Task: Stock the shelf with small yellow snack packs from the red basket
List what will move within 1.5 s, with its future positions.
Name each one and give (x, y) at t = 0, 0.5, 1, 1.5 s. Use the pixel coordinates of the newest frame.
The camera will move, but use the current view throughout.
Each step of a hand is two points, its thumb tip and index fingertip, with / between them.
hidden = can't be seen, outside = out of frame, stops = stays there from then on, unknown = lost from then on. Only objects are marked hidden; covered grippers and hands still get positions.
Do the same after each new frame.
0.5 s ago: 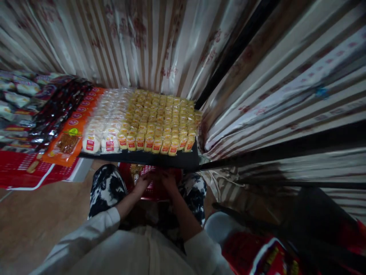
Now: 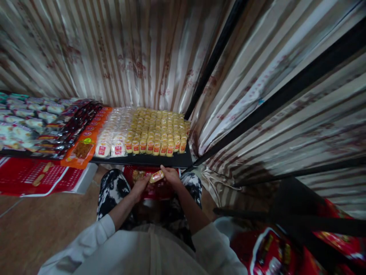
small yellow snack pack: (157, 176) (166, 165) (179, 151) (193, 126)
left hand: (154, 172)/(154, 180) (165, 169)/(163, 166) (181, 147)/(179, 141) (194, 123)/(194, 119)
right hand: (161, 166)/(161, 175) (174, 160)/(169, 164) (181, 152)/(179, 146) (193, 136)/(199, 129)

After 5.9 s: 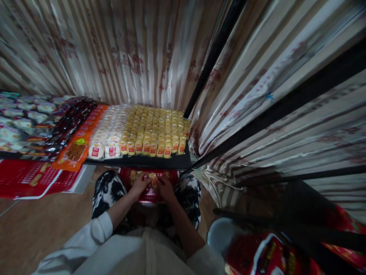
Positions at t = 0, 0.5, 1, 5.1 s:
small yellow snack pack: (154, 181) (170, 160) (197, 127) hidden
left hand: (154, 178)/(150, 176) (168, 158)/(168, 151) (196, 127)/(199, 122) (156, 182)/(155, 182)

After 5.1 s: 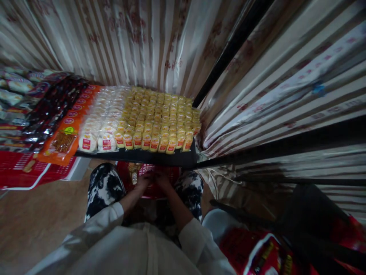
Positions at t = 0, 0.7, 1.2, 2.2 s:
small yellow snack pack: hidden (151, 180) (167, 170) (206, 129)
left hand: (156, 177)/(155, 177) (143, 181)/(147, 176) (166, 178)/(162, 165) (208, 128)/(211, 123)
right hand: (155, 174)/(151, 173) (155, 178)/(155, 176) (171, 170)/(174, 160) (185, 153)/(187, 142)

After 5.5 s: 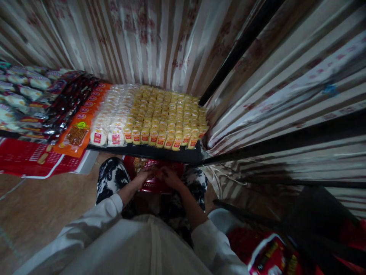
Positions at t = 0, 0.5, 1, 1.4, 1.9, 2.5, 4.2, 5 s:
small yellow snack pack: hidden (164, 169) (175, 166) (196, 138) (207, 133) (208, 133) hidden hidden
left hand: (156, 171)/(155, 170) (161, 176)/(157, 174) (176, 166)/(175, 160) (196, 137)/(194, 131) (204, 137)/(213, 130) (205, 138)/(211, 132) unknown
right hand: (162, 175)/(158, 172) (167, 172)/(167, 167) (180, 165)/(178, 155) (189, 151)/(192, 141) (187, 153)/(188, 143) (196, 152)/(203, 141) unknown

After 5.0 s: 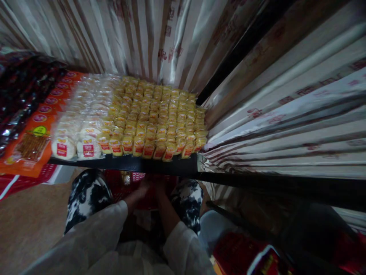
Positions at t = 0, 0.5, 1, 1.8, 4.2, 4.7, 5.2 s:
small yellow snack pack: hidden hidden (184, 171) (206, 152) hidden hidden hidden

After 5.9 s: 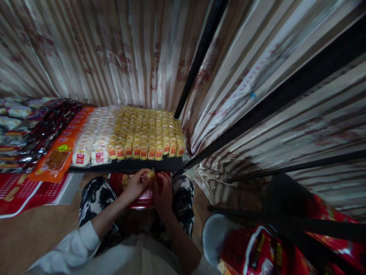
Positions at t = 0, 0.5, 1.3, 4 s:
small yellow snack pack: (151, 176) (174, 154) (175, 150) hidden
left hand: (151, 178)/(152, 173) (172, 157)/(174, 150) (174, 158)/(174, 149) unknown
right hand: (157, 182)/(157, 175) (170, 171)/(173, 160) (169, 164)/(172, 157) unknown

